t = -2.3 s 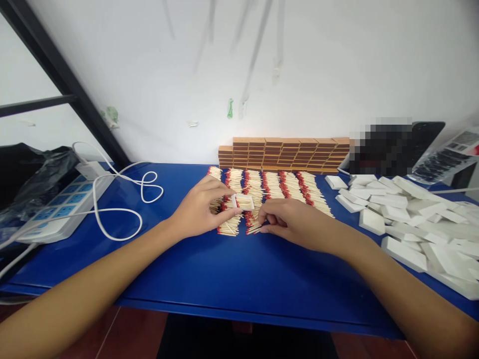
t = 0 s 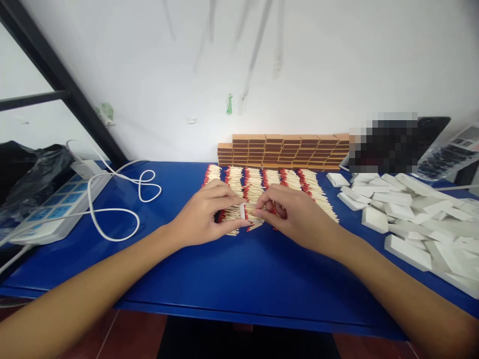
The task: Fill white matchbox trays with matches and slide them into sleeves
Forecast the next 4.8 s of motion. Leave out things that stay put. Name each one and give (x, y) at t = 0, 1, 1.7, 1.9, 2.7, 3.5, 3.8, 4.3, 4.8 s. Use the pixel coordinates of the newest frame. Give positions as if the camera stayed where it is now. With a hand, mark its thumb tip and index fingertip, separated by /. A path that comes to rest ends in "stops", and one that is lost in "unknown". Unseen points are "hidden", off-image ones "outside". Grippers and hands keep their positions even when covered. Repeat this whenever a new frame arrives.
white matchbox tray: (245, 211) (245, 198) (243, 199) (244, 205) (249, 201) (242, 191) (242, 192) stops
pinch of red-tipped matches: hidden (255, 229) (255, 210) (251, 205) (252, 200) hidden hidden hidden hidden
left hand: (249, 226)/(252, 205) (242, 210)/(241, 192) (242, 211)/(239, 194) (246, 216)/(245, 198) (246, 214)/(246, 195) (239, 202)/(236, 185) stops
right hand: (256, 211)/(260, 213) (262, 226)/(260, 231) (263, 210)/(266, 215) (263, 205)/(263, 209) (264, 200)/(264, 203) (266, 222)/(264, 226) (267, 223)/(266, 226) (267, 223)/(263, 228) (267, 222)/(261, 227)

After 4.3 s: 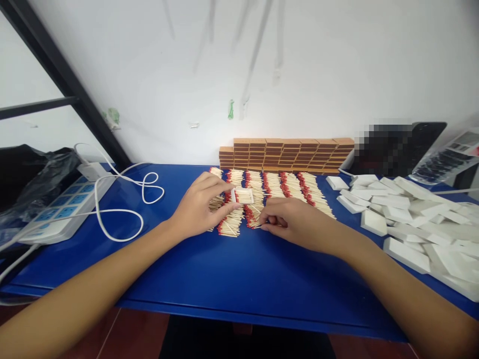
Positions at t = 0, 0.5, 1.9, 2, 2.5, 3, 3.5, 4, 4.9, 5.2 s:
white matchbox tray: (243, 195) (243, 197) (249, 209) (248, 208) (244, 196) (244, 200) (244, 200) (247, 207) (242, 192) (243, 193)
pinch of red-tipped matches: (254, 225) (256, 226) (252, 207) (252, 205) hidden hidden hidden hidden hidden hidden
pinch of red-tipped matches: hidden hidden hidden hidden (255, 225) (254, 224) (254, 222) (250, 211) hidden hidden
left hand: (241, 206)/(239, 190) (240, 207)/(239, 190) (251, 223)/(251, 202) (251, 221)/(250, 201) (241, 206)/(239, 191) (243, 209)/(240, 194) (244, 212)/(242, 195) (250, 221)/(248, 201) (239, 202)/(235, 189) (240, 203)/(236, 189)
right hand: (267, 224)/(263, 229) (268, 223)/(262, 229) (260, 207)/(258, 210) (262, 204)/(258, 208) (263, 223)/(256, 229) (263, 223)/(255, 228) (260, 220)/(263, 224) (256, 212)/(258, 216) (265, 226)/(267, 231) (261, 224)/(258, 227)

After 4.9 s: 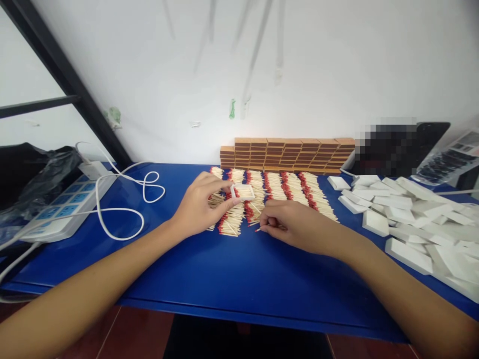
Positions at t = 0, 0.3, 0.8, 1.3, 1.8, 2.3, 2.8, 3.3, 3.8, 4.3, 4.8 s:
white matchbox tray: (242, 191) (243, 193) (244, 195) (245, 197) (250, 208) (244, 195) (245, 196) (245, 196) (244, 196) (247, 198) (249, 207)
pinch of red-tipped matches: (259, 229) (255, 223) (254, 225) (254, 214) (252, 205) hidden hidden hidden hidden hidden hidden
pinch of red-tipped matches: hidden hidden hidden hidden hidden (257, 223) (254, 221) (254, 222) (254, 227) (253, 219) (252, 207)
left hand: (240, 201)/(236, 188) (240, 203)/(237, 188) (241, 205)/(238, 190) (243, 207)/(240, 192) (252, 221)/(253, 202) (240, 203)/(239, 189) (242, 206)/(240, 190) (242, 205)/(240, 191) (242, 205)/(240, 191) (244, 208)/(242, 192) (249, 219)/(252, 197)
right hand: (265, 226)/(268, 231) (261, 224)/(259, 227) (259, 225)/(257, 228) (258, 212)/(261, 216) (259, 204)/(259, 208) (269, 221)/(272, 227) (261, 219)/(260, 224) (261, 219)/(260, 226) (260, 224)/(262, 229) (257, 217)/(262, 221) (259, 207)/(259, 210)

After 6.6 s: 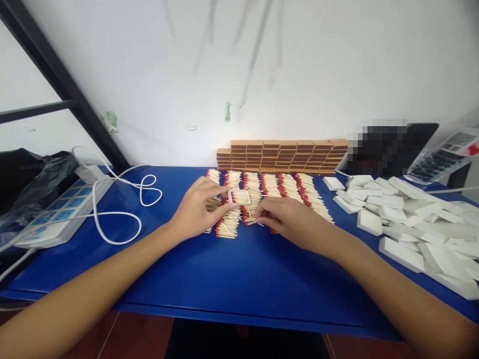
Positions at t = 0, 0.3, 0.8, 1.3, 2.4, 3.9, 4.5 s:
white matchbox tray: (239, 196) (240, 197) (249, 206) (249, 205) (249, 203) (259, 182) (261, 179)
brown matchbox sleeve: (224, 151) (224, 151) (224, 151) (224, 151) (224, 151) hidden (234, 174)
pinch of red-tipped matches: (252, 221) (253, 215) (251, 202) hidden hidden hidden hidden
left hand: (238, 208)/(236, 190) (237, 207)/(235, 191) (246, 220)/(247, 200) (245, 217)/(246, 199) (243, 214)/(244, 196) unknown
right hand: (260, 218)/(261, 223) (261, 214)/(261, 219) (259, 200)/(260, 206) (260, 201)/(258, 204) (257, 199)/(255, 197) (262, 192)/(265, 182) (264, 188)/(267, 181)

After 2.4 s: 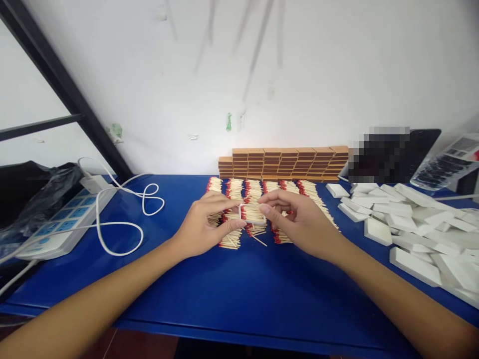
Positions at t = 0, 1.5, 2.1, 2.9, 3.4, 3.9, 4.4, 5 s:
white matchbox tray: (251, 212) (262, 190) (263, 187) (263, 192) (261, 195) (256, 203) (249, 192) hidden
brown matchbox sleeve: (225, 159) hidden (235, 183) (239, 189) (240, 193) (249, 203) (244, 193) (233, 183)
right hand: (260, 208)/(258, 206) (264, 200)/(267, 191) (266, 197)/(269, 189) (268, 203)/(264, 189) (266, 205)/(262, 188) (260, 212)/(256, 192) (250, 224)/(253, 183) (261, 215)/(253, 184)

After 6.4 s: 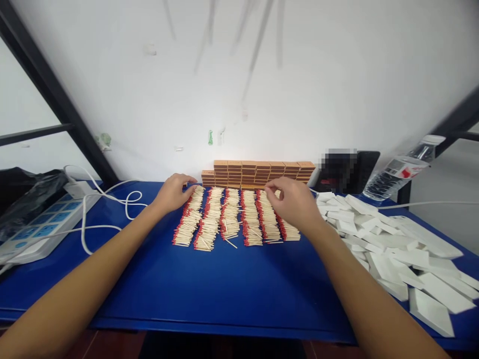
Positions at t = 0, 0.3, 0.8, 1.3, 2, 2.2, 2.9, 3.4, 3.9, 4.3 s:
white matchbox tray: hidden hidden (323, 204) (327, 193) (316, 185) (313, 181) (231, 206) (218, 198) (220, 205) (222, 207)
single red-tipped match: (231, 243) (231, 243) (231, 243) (231, 243) (231, 243) (231, 243) (231, 243) (231, 243) (229, 246) (231, 234)
left hand: (198, 186)/(198, 185) (204, 197)/(204, 200) (197, 188)/(201, 187) (202, 183)/(204, 183) (202, 185)/(197, 197) (202, 183)/(199, 195) (228, 215)/(228, 205) (215, 203)/(212, 198) (218, 213)/(216, 203) (219, 216)/(219, 203)
right hand: (272, 190)/(268, 192) (319, 201)/(321, 201) (323, 210)/(325, 207) (321, 192)/(325, 188) (311, 185)/(315, 184) (307, 178)/(311, 179) (235, 213)/(239, 199) (237, 240)/(241, 239) (239, 245)/(240, 249) (238, 229)/(241, 234)

